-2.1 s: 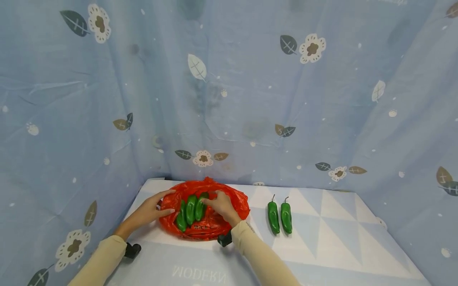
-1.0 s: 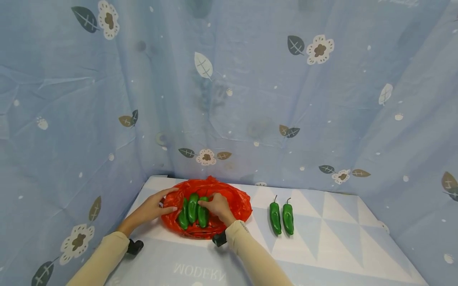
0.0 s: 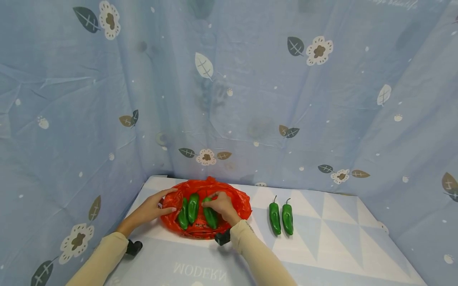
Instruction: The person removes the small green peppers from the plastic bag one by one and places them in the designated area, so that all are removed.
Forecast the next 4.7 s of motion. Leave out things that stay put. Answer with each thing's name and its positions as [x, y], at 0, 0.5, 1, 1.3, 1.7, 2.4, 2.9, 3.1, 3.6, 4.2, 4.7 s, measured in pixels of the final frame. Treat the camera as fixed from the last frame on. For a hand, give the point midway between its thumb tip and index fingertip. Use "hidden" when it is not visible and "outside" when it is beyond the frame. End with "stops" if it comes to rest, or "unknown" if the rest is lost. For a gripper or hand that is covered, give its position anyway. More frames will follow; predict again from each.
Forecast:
small green pepper: [210, 214] [211, 217] [219, 216] [227, 213] [233, 210] [249, 210] [258, 209] [263, 211] [274, 215] [283, 218] [288, 219]
right hand: [203, 203] [204, 203] [210, 201] [218, 197] [226, 195] [242, 195] [251, 194] [257, 195] [268, 199] [277, 202] [282, 202]

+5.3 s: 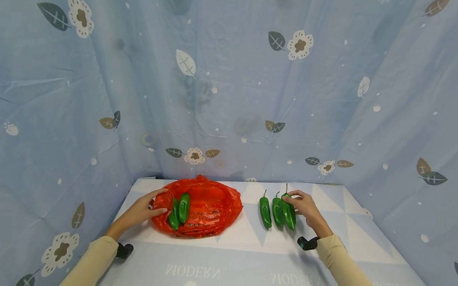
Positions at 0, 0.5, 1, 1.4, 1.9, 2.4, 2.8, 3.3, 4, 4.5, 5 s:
right hand: [284, 197] [289, 198] [290, 201] [289, 201] [288, 200] [290, 199] [292, 200] [293, 197] [277, 190] [262, 191] [248, 193]

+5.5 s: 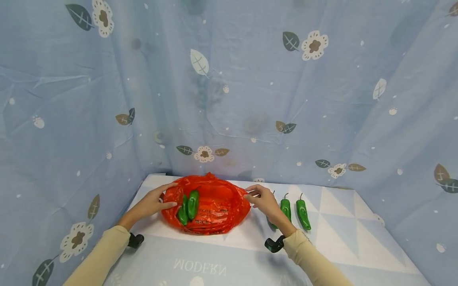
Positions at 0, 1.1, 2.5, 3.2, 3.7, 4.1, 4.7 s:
right hand: [243, 194] [215, 198] [198, 197] [193, 196] [190, 196] [190, 200] [191, 200]

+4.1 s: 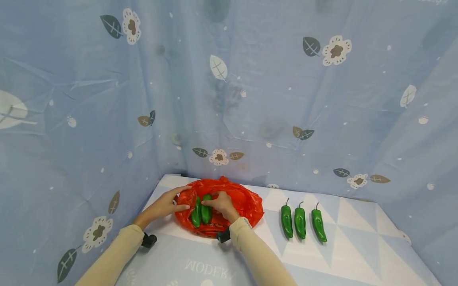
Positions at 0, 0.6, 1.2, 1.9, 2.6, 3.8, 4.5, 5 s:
small green pepper: [206, 209] [208, 209] [212, 210] [212, 213] [216, 215] [231, 217] [247, 218] [260, 217]
right hand: [204, 201] [204, 202] [208, 199] [208, 200] [211, 204] [226, 203] [242, 204] [256, 203]

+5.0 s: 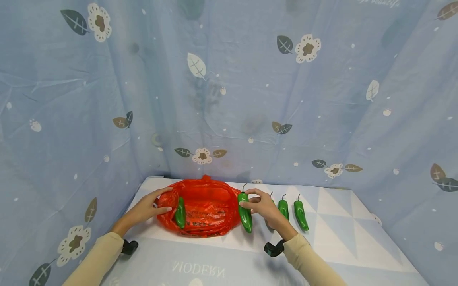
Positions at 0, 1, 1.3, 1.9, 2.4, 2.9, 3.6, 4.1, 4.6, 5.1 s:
small green pepper: [245, 212] [272, 212] [280, 212] [296, 213] [307, 214] [313, 216] stops
right hand: [240, 199] [269, 199] [277, 198] [294, 200] [305, 201] [311, 204] [311, 206] [312, 207] [317, 206] [312, 199]

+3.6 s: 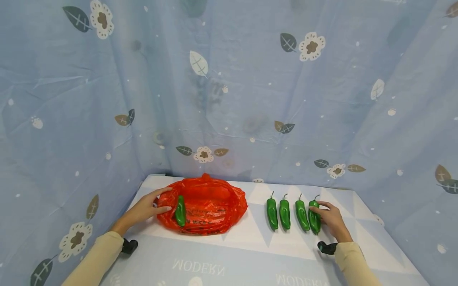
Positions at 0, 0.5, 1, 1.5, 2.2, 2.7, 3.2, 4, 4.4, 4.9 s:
right hand: [313, 206] [314, 207] [318, 207] [314, 200] [290, 191] [274, 191] [261, 189] [236, 192] [224, 195] [211, 197]

